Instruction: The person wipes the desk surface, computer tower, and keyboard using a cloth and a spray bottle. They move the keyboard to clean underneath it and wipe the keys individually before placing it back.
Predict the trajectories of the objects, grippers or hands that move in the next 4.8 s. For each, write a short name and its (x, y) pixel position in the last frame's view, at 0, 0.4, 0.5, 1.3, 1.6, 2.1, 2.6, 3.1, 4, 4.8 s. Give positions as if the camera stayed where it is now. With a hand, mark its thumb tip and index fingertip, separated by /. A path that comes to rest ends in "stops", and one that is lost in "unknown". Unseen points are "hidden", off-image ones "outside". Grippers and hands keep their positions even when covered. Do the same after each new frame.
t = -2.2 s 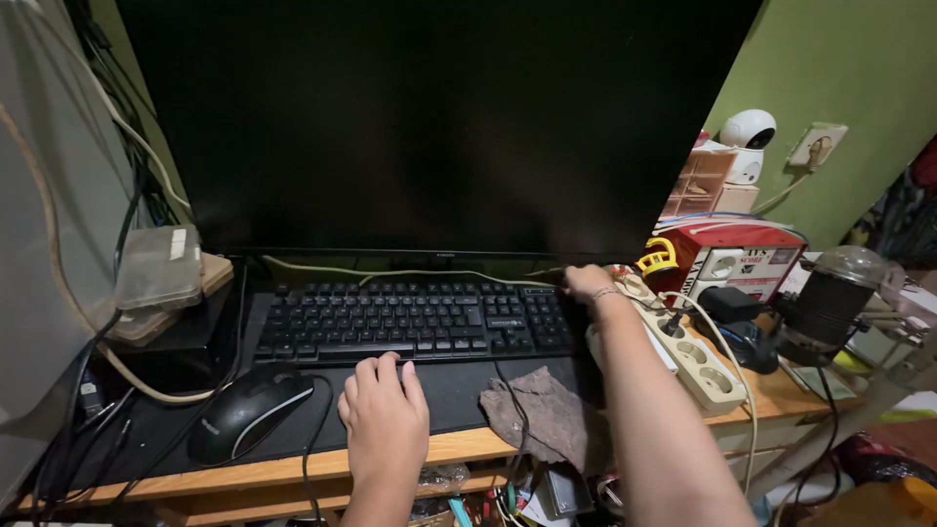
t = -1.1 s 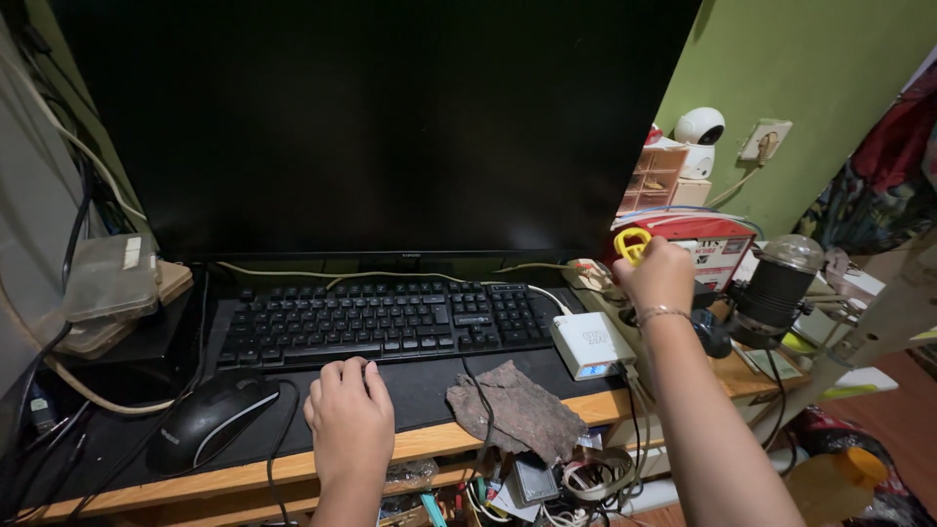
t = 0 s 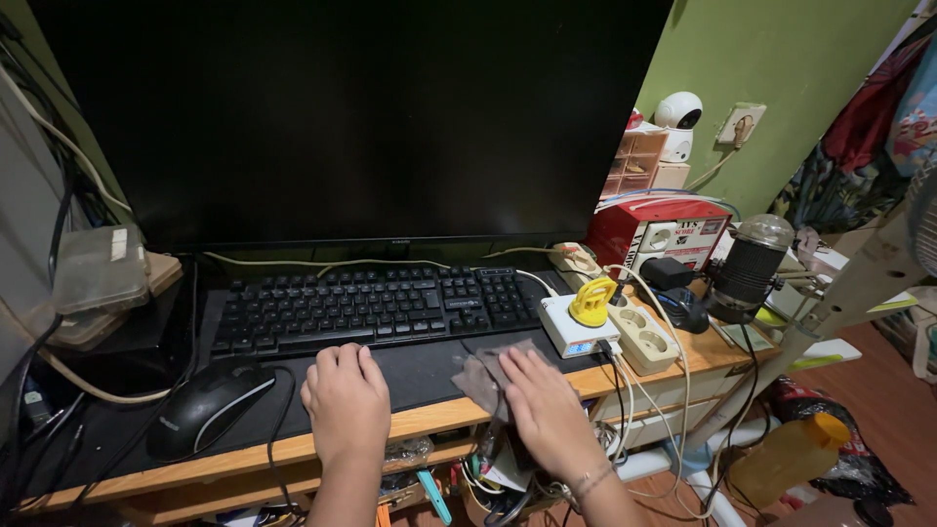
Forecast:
gray cleaning cloth: (495, 379) (475, 394) (500, 376) (486, 395) (495, 379) (480, 361) (365, 418) (338, 428) (379, 422) (416, 395)
black computer mouse with silver stripe: (209, 407) (209, 407) (209, 407) (209, 407) (209, 407) (199, 412) (171, 431) outside outside hidden
left hand: (363, 355)/(361, 358) (364, 357)/(359, 356) (365, 355)/(358, 356) (367, 358)/(360, 363) (359, 359)/(354, 359) (203, 457)/(156, 423) (203, 451)/(139, 418) outside (224, 471)/(149, 438) outside
right hand: (506, 387)/(499, 356) (492, 412)/(470, 380) (522, 386)/(513, 356) (491, 401)/(477, 364) (504, 388)/(496, 358) (479, 363)/(453, 370) (279, 463)/(270, 424) (218, 468)/(201, 432) (316, 463)/(307, 426) (378, 434)/(366, 406)

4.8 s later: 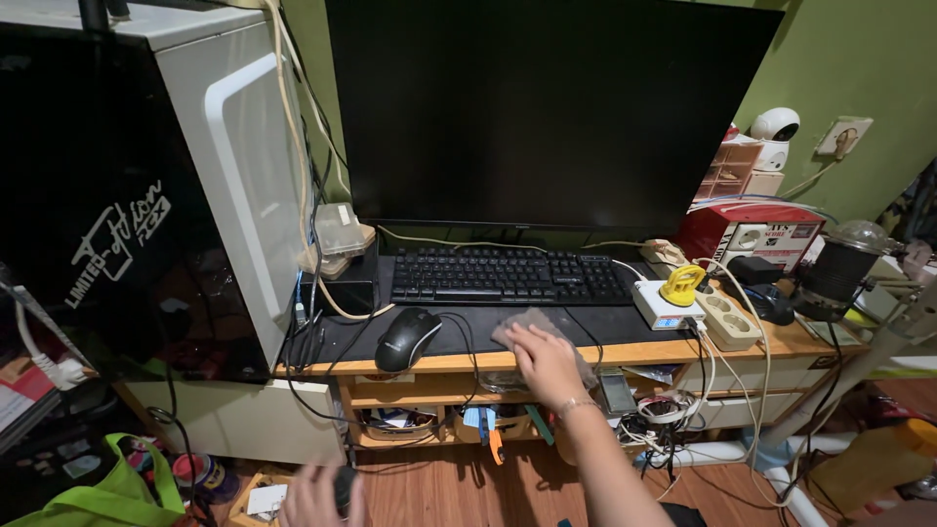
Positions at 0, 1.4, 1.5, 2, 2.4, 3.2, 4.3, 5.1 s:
gray cleaning cloth: (530, 337) (449, 311) (394, 314) (367, 336) (479, 384) (596, 329) (569, 329) (547, 339)
bunch of thin black cables: (305, 340) (299, 340) (299, 339) (293, 324) (309, 330) stops
left hand: (361, 480)/(341, 461) (333, 363)/(316, 350) (321, 369)/(310, 360) (299, 335)/(296, 350) (351, 339)/(349, 332) (398, 310)/(404, 332) stops
right hand: (515, 348)/(504, 331) (476, 279)/(473, 263) (407, 307)/(387, 289) (334, 344)/(321, 328) (489, 341)/(465, 340) (553, 334)/(552, 314) (547, 341)/(541, 321) (546, 356)/(530, 348)

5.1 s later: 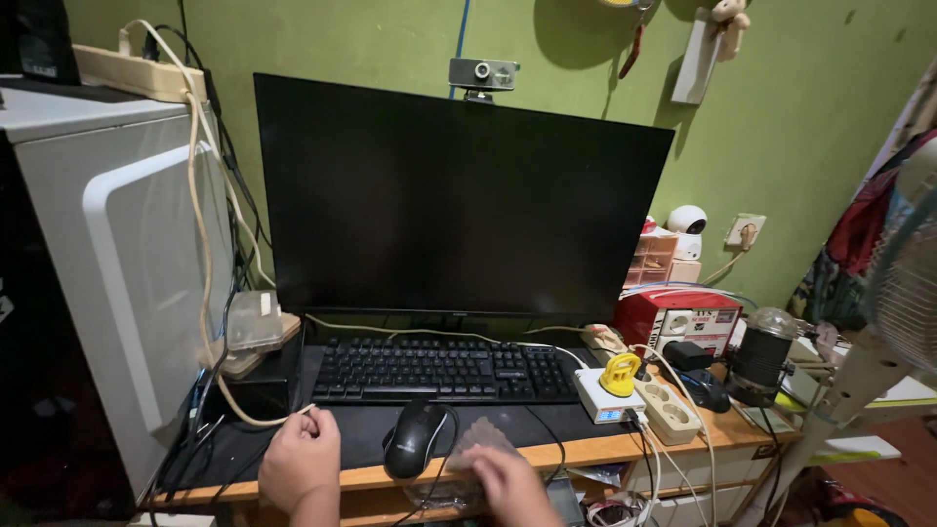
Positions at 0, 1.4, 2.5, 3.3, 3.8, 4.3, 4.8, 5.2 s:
gray cleaning cloth: (480, 445) (433, 435) (432, 419) (463, 433) (494, 457) (502, 362) (487, 367) (450, 366)
left hand: (308, 413)/(317, 439) (415, 473)/(391, 435) (424, 466)/(393, 434) (429, 473)/(411, 430) (408, 421)/(395, 407) (373, 387)/(317, 382) (374, 389)/(321, 387) (373, 390)/(328, 391)
right hand: (479, 467)/(462, 457) (403, 474)/(389, 453) (411, 452)/(393, 424) (463, 464)/(448, 434) (510, 447)/(491, 436) (501, 362)/(501, 353) (488, 367)/(484, 362) (444, 369)/(446, 368)

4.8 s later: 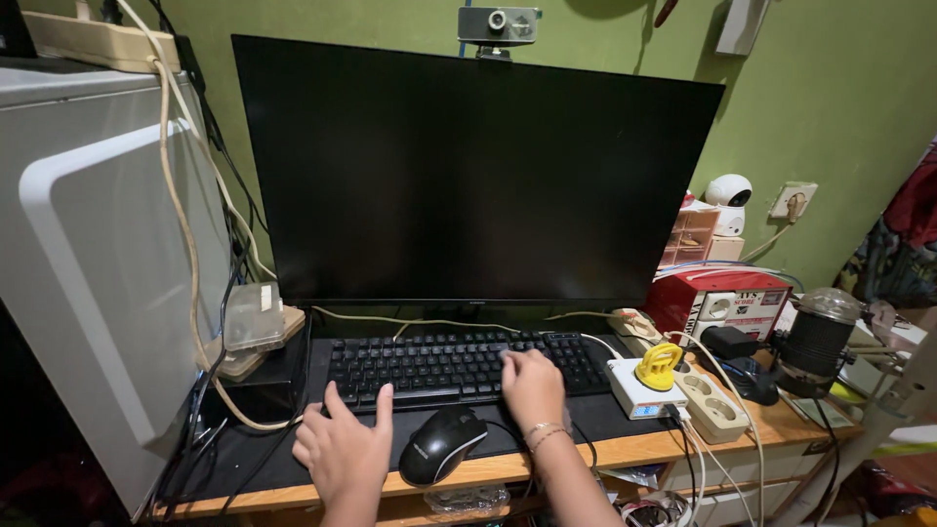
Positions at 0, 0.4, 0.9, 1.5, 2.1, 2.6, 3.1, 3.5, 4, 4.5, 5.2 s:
gray cleaning cloth: (508, 360) (468, 361) (472, 348) (463, 355) (473, 349) (461, 363) (455, 349) (435, 344) (423, 365) (430, 375) (422, 382)
right hand: (509, 361)/(504, 355) (461, 364)/(463, 363) (461, 347)/(468, 352) (453, 355)/(458, 361) (475, 351)/(476, 351) (460, 363)/(452, 364) (448, 349)/(445, 348) (437, 344)/(434, 345) (413, 370)/(409, 367) (413, 386)/(417, 388) (406, 390)/(402, 391)

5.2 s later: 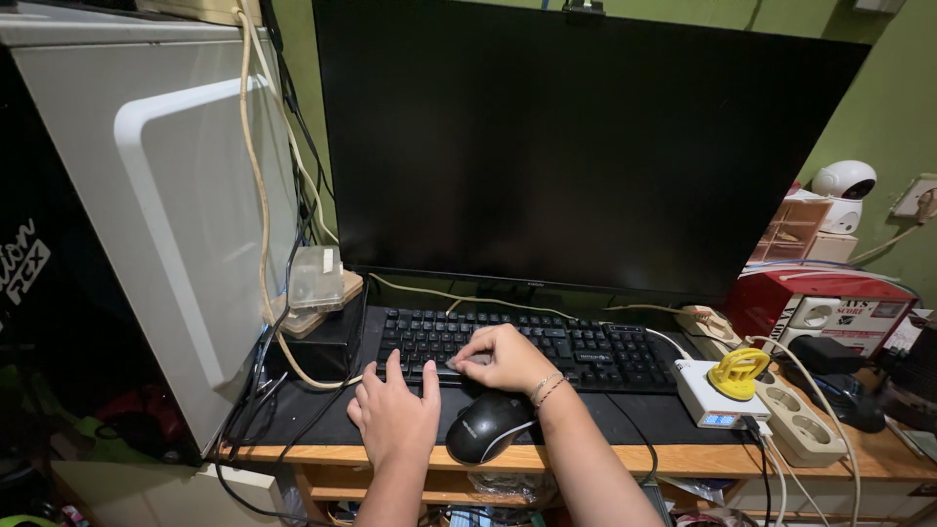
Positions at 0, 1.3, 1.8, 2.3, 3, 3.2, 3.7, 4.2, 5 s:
gray cleaning cloth: (474, 360) (484, 354) (481, 354) (481, 356) (369, 331) (400, 332) (30, 81) outside outside
left hand: (430, 365)/(396, 355) (429, 365)/(394, 356) (430, 365)/(393, 357) (431, 366)/(393, 356) (420, 379)/(409, 396) (340, 416)/(349, 383) outside outside outside
right hand: (458, 367)/(453, 367) (473, 369)/(467, 371) (468, 366)/(468, 361) (464, 368)/(465, 370) (396, 293)/(395, 284) (417, 286)/(397, 291) outside/(64, 65) outside outside

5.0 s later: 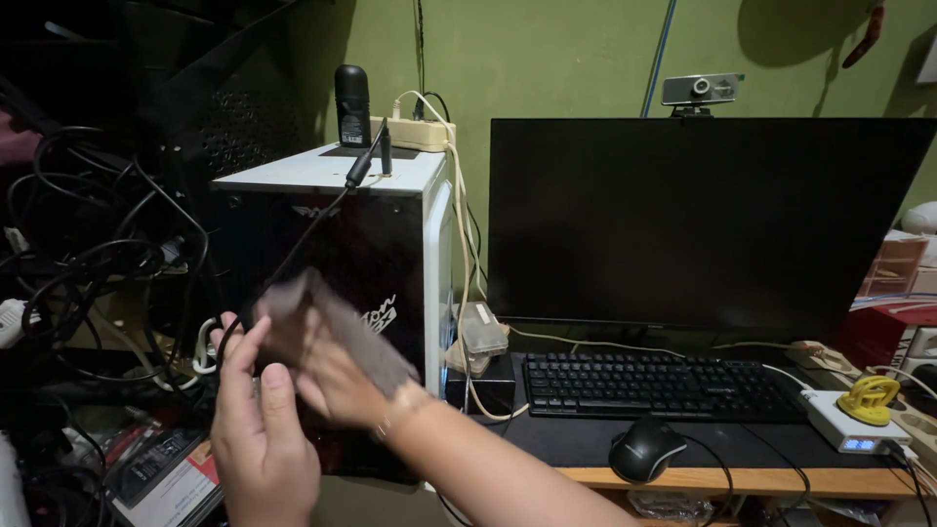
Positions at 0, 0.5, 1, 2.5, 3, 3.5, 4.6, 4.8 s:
gray cleaning cloth: (329, 325) (363, 269) (438, 462) hidden hidden hidden (353, 425) (382, 363)
spray bottle with blue nozzle: hidden hidden hidden hidden (433, 448) (382, 397) (283, 502) (278, 521)
long black cable with thick plug: (293, 252) (325, 267) (382, 264) (382, 264) (382, 264) (382, 264) (291, 299) (291, 302)
left hand: (269, 372)/(264, 323) (296, 389)/(294, 341) (375, 455)/(376, 408) unknown
right hand: (285, 375)/(248, 326) (315, 299)/(289, 247) (425, 479)/(400, 479) unknown

